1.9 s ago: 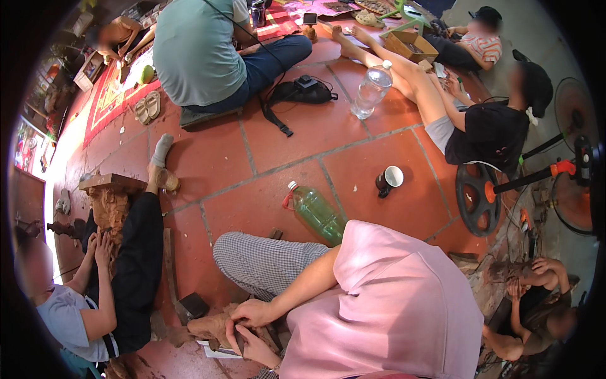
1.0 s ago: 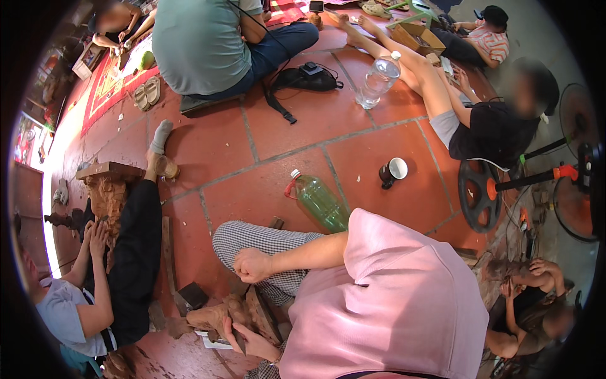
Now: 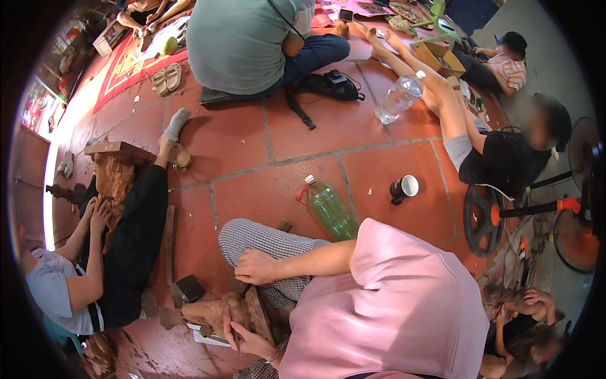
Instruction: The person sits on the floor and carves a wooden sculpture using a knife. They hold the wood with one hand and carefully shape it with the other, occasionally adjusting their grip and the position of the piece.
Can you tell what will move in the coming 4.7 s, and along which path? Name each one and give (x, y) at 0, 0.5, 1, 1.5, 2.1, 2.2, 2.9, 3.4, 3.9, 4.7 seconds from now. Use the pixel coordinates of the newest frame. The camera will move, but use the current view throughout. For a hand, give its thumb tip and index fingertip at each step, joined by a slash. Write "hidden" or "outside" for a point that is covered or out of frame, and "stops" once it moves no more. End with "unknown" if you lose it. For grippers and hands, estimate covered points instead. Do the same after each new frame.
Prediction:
flat steel carving knife: (236, 337) (236, 339) (237, 339) (237, 340) (241, 343) (244, 347) (253, 354) (257, 353) (256, 350) (256, 347)
left hand: (231, 324)/(228, 318) (231, 325)/(228, 319) (232, 326)/(229, 320) (232, 328)/(229, 323) (234, 330)/(230, 325) (236, 331)/(231, 327) (243, 342)/(240, 338) (246, 340)/(242, 336) stops
right hand: (239, 278)/(245, 275) (240, 278)/(246, 275) (241, 278)/(247, 275) (242, 279)/(248, 276) (243, 277)/(248, 273) (244, 277)/(249, 273) (245, 273)/(249, 270) (243, 281)/(245, 278) (250, 316)/(237, 312) (250, 314)/(235, 311)

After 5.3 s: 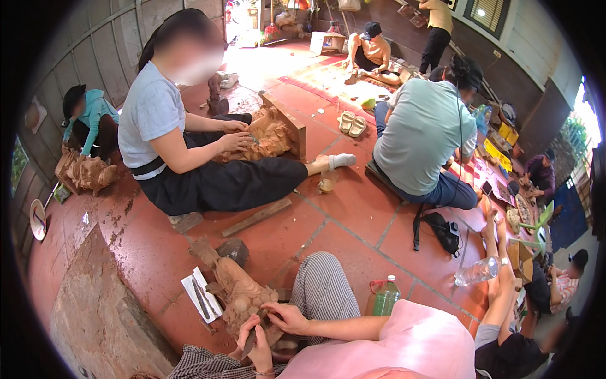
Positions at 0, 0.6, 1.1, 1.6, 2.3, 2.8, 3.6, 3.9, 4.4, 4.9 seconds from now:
flat steel carving knife: (251, 339) (252, 341) (256, 338) (256, 339) (261, 354) (261, 351) (254, 340) (252, 343) (269, 343) (279, 348)
left hand: (258, 327)/(258, 322) (263, 327)/(265, 322) (266, 322)/(267, 317) (265, 326)/(265, 321) (270, 337)/(272, 332) (269, 334)/(271, 330) (264, 328)/(268, 325) (263, 332)/(266, 328) (273, 328)/(276, 322) (281, 331)/(281, 323)
right hand: (270, 316)/(263, 305) (268, 320)/(262, 309) (270, 319)/(264, 308) (270, 320)/(264, 310) (277, 336)/(266, 323) (276, 332)/(265, 319) (274, 331)/(263, 312) (274, 333)/(262, 316) (280, 332)/(267, 314) (281, 331)/(272, 313)

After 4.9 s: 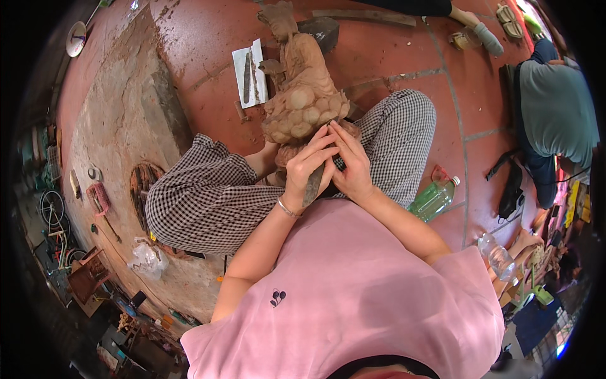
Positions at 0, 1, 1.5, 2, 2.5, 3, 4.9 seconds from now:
flat steel carving knife: (314, 178) (292, 165) (286, 154) (288, 140) (291, 136) (297, 142) (327, 112)
carved wooden statue on a lotus base: (303, 88) (304, 88) (303, 88) (292, 95) (291, 91) (294, 99) (253, 159)
left hand: (330, 157)/(336, 147) (314, 152)/(320, 151) (311, 145)/(315, 145) (314, 135)/(320, 130) (315, 137)/(322, 129) (314, 143)/(324, 135) (284, 85)/(293, 114)
right hand: (328, 157)/(332, 128) (319, 158)/(323, 137) (320, 159)/(321, 131) (322, 155)/(326, 124) (324, 152)/(325, 123) (328, 150)/(325, 128) (345, 119)/(342, 93)

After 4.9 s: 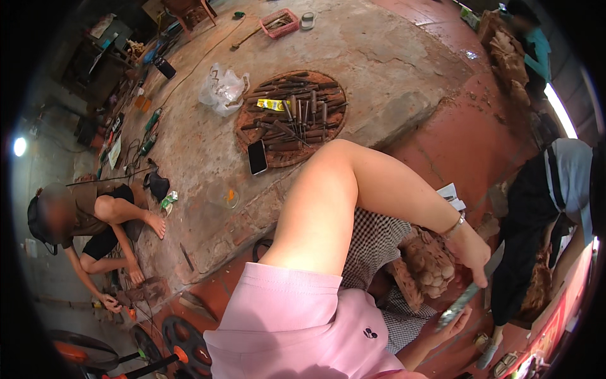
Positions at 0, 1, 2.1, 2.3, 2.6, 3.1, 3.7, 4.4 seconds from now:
flat steel carving knife: (460, 303) (453, 326) (432, 313) (440, 312) (448, 311) (455, 305) (445, 312) (440, 308)
carved wooden statue on a lotus base: (426, 263) (449, 266) (444, 268) (444, 268) (444, 269) (444, 269) (444, 268) (449, 270)
left hand: (484, 289)/(465, 291) (387, 266)/(394, 257) (398, 266)/(400, 256) (396, 263)/(403, 256) (399, 263)/(406, 255) (401, 264)/(408, 257) (403, 262)/(411, 256) (403, 258)/(414, 257)
right hand: (451, 310)/(461, 300) (453, 310)/(455, 308) (426, 291)/(428, 294) (432, 290)/(433, 291) (436, 292)/(438, 290) (438, 291)/(437, 292) (437, 295)/(434, 292) (434, 293)/(436, 287)

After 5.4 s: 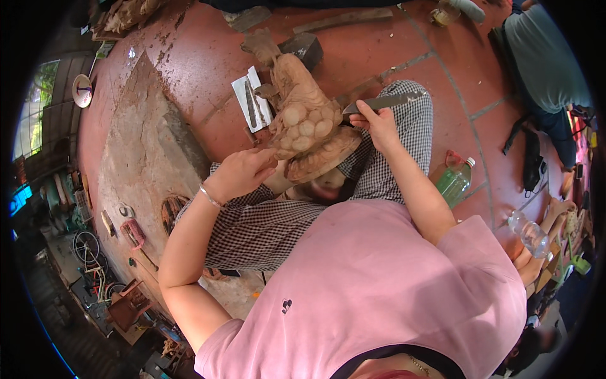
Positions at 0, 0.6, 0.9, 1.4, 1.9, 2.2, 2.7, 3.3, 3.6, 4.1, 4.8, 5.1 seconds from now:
flat steel carving knife: (381, 102) (373, 98) (376, 103) (380, 106) (373, 104) (375, 114) (380, 125) (383, 103) (379, 97) (365, 87) stops
left hand: (270, 172)/(274, 152) (267, 167)/(270, 150) (268, 166)/(270, 150) (264, 167)/(268, 146) (263, 167)/(268, 147) (264, 166)/(268, 147) (264, 166)/(267, 146) stops
right hand: (358, 104)/(353, 105) (347, 110)/(347, 110) (347, 114)/(352, 116) (349, 115)/(351, 117) (344, 117)/(348, 119) (344, 122)/(348, 122) (345, 124)/(347, 121) (349, 113)/(351, 111) (348, 110)/(348, 107) (344, 109)/(346, 106) (341, 105)/(344, 105) (341, 105)/(342, 104)

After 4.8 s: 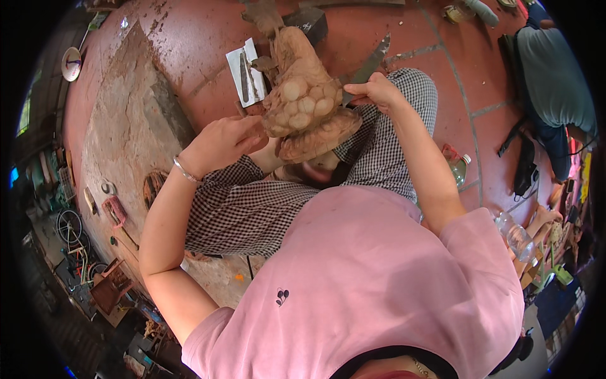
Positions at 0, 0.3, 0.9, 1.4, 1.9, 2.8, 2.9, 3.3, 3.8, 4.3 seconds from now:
flat steel carving knife: (366, 67) (366, 67) (367, 70) (380, 81) (385, 123) (375, 118) (371, 114) (381, 111) (377, 111) (371, 131)
right hand: (343, 85)/(345, 85) (343, 85)/(343, 85) (344, 83)/(345, 85) (347, 91)/(348, 95) (351, 110)/(356, 111) (344, 111)/(347, 103) (346, 110)/(347, 103) (345, 108)/(349, 101) (344, 107)/(347, 102) (331, 120)/(335, 113)

